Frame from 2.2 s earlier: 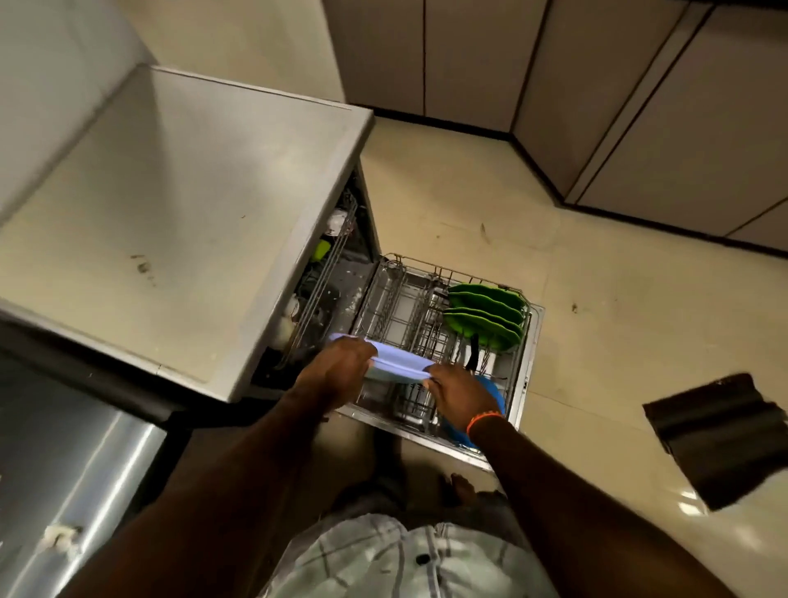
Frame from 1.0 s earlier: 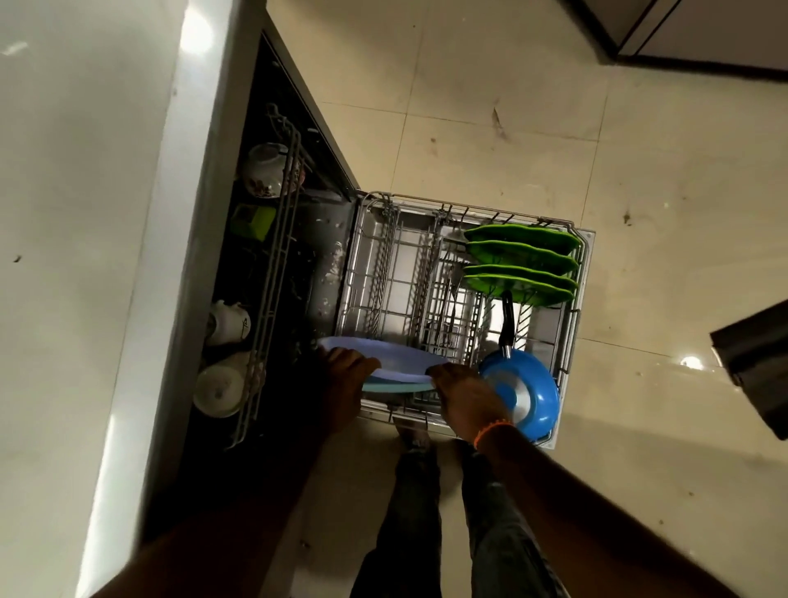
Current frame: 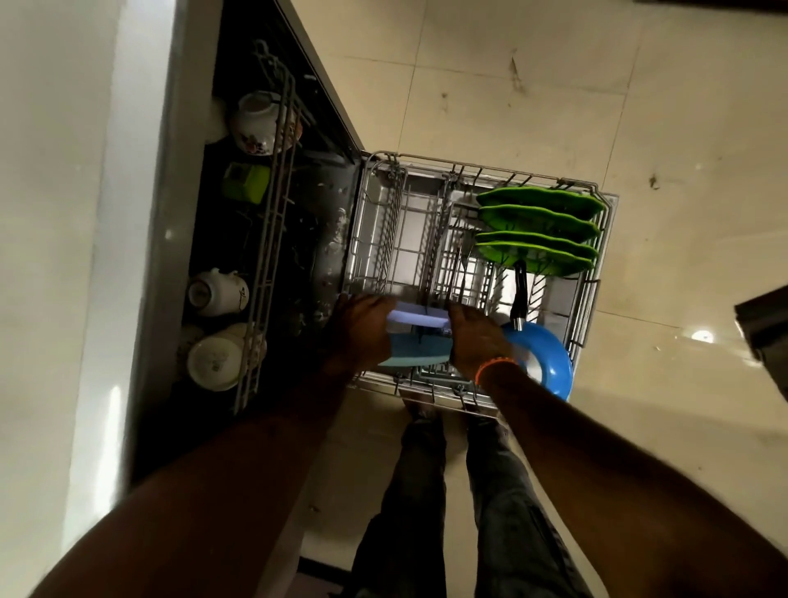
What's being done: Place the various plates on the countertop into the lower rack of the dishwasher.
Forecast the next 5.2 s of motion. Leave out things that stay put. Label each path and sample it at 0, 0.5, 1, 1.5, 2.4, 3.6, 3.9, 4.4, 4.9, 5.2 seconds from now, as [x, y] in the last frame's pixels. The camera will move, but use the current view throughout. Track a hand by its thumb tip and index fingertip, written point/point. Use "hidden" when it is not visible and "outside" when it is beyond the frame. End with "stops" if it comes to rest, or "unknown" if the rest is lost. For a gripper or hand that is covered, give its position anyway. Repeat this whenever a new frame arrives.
lavender plate: [412, 318] [415, 318] [408, 351] stops
left hand: [376, 335]/[389, 305] [392, 338]/[391, 279] [419, 333]/[361, 240] [352, 527]/[225, 417] outside outside outside outside outside outside
right hand: [460, 351]/[449, 300] [455, 342]/[441, 289] [461, 343]/[441, 260] [372, 464]/[324, 343] outside outside outside outside outside outside

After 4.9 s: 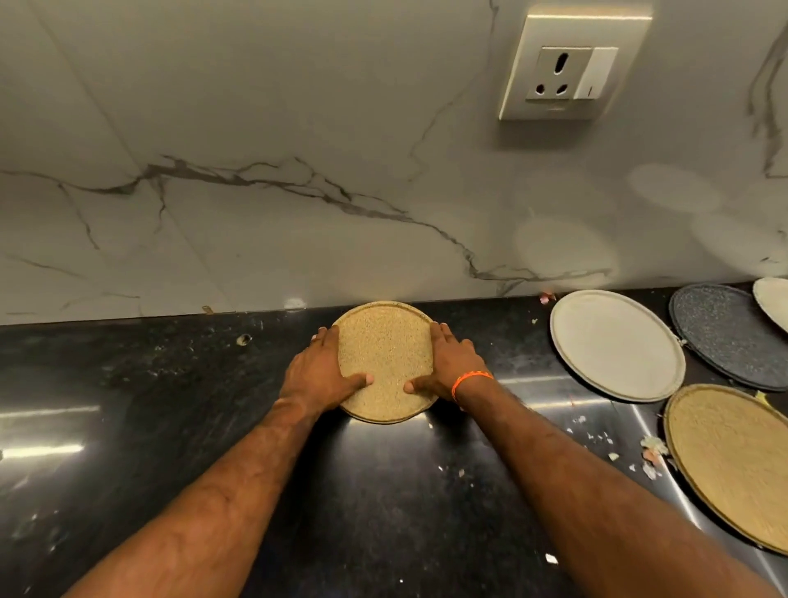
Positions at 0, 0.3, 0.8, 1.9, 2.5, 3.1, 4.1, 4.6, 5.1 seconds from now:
tan speckled plate: [385, 361] [385, 362] [385, 382] outside outside hidden hidden hidden hidden
left hand: [371, 378]/[331, 324] [373, 376]/[335, 318] [343, 362]/[326, 323] [468, 543]/[480, 546] outside unknown
right hand: [406, 390]/[433, 322] [406, 388]/[435, 321] [404, 412]/[445, 332] outside outside unknown

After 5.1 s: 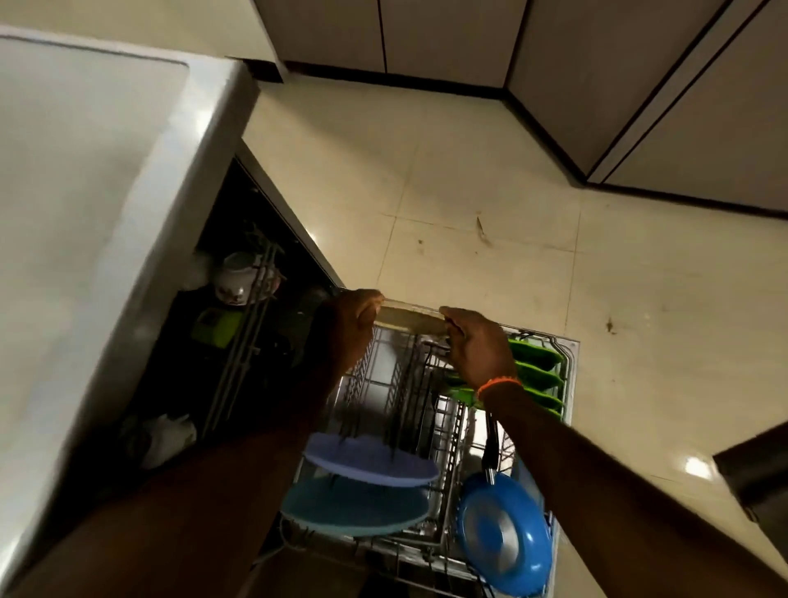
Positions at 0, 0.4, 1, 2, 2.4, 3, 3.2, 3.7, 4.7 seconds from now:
tan speckled plate: [410, 318] [415, 310] [409, 310] [402, 302] [400, 310] [398, 322] stops
left hand: [377, 292]/[379, 294] [388, 285]/[391, 283] [376, 298]/[378, 294] [363, 299]/[371, 281] [359, 306]/[370, 284] [365, 307]/[369, 305] [359, 307]/[352, 281] [380, 351]/[360, 309] outside/[279, 529]
right hand: [454, 329]/[442, 312] [453, 322]/[445, 308] [452, 330]/[443, 310] [445, 316]/[440, 297] [441, 325]/[438, 307] [438, 331]/[434, 324] [440, 324]/[442, 313] [426, 371]/[426, 322] outside/[399, 543]

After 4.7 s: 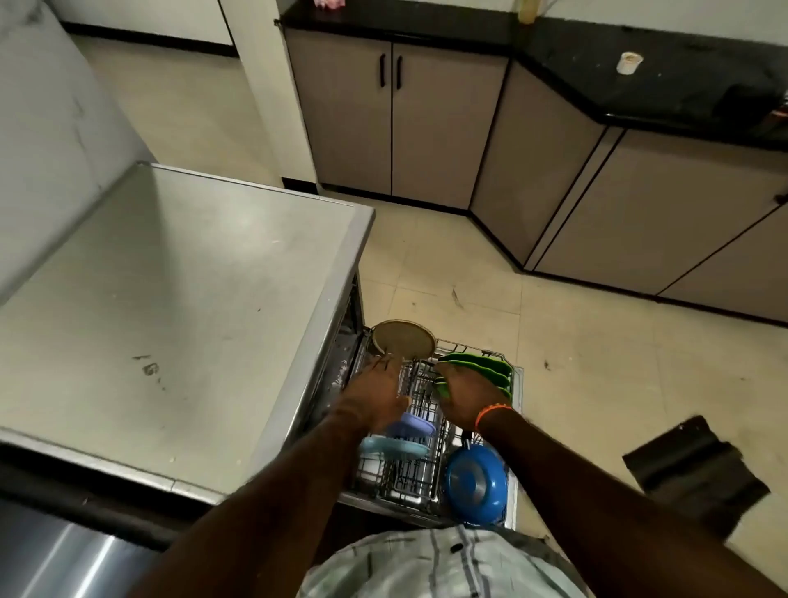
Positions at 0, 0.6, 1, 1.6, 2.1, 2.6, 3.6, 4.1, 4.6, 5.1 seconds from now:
left hand: [408, 397]/[397, 350] [383, 465]/[339, 428] outside/[271, 587] outside outside unknown
right hand: [436, 390]/[435, 362] [439, 433]/[413, 403] [379, 550]/[336, 505] outside outside unknown

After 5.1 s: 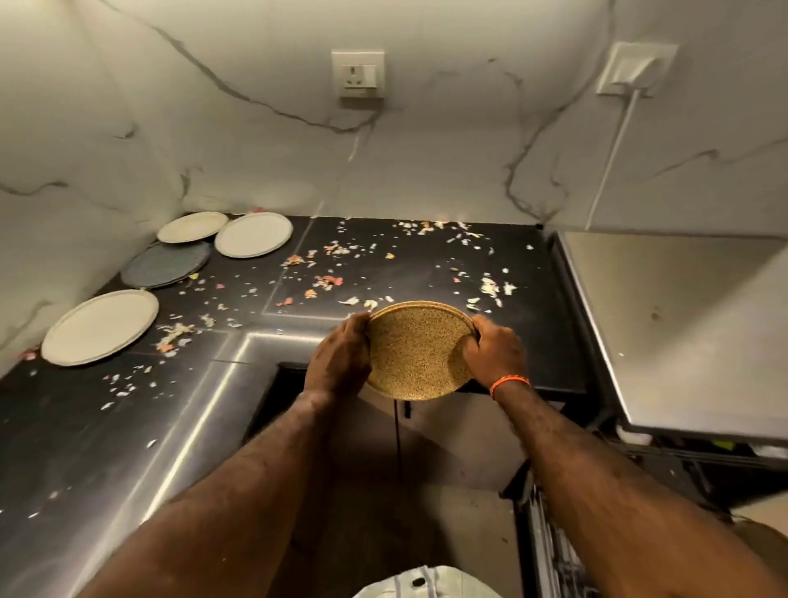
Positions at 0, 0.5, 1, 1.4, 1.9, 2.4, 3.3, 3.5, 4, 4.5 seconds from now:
tan speckled plate: [419, 350] [560, 414] [706, 511] outside outside outside [781, 581] [778, 580] outside outside
left hand: [361, 336]/[369, 319] [525, 376]/[532, 361] [691, 458]/[707, 447] outside outside outside [777, 538]/[785, 542] [780, 540]/[787, 539] outside outside
right hand: [472, 336]/[472, 339] [625, 423]/[625, 424] [781, 557]/[780, 562] outside outside outside outside outside outside outside

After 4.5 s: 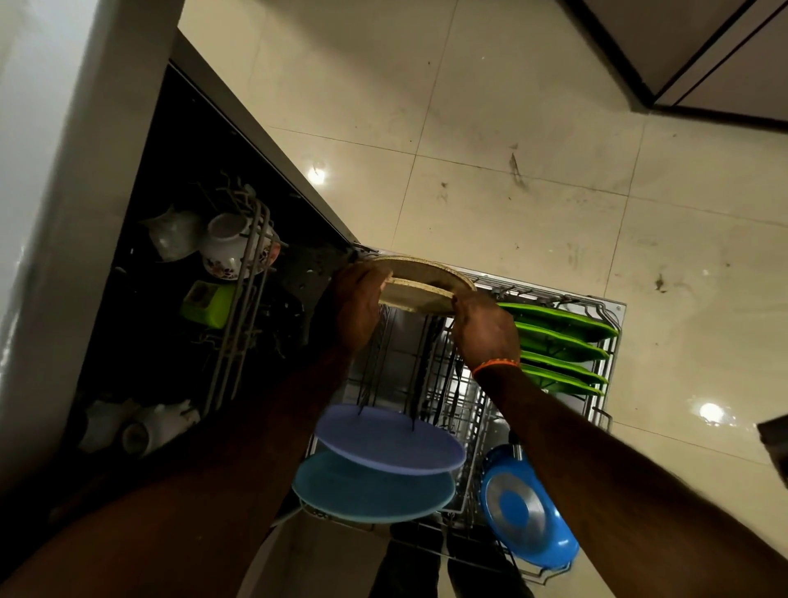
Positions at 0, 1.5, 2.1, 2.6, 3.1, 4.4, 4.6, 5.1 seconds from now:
left hand: [377, 280]/[383, 272] [419, 489]/[368, 359] outside outside unknown
right hand: [465, 312]/[448, 285] [528, 526]/[558, 414] outside outside unknown

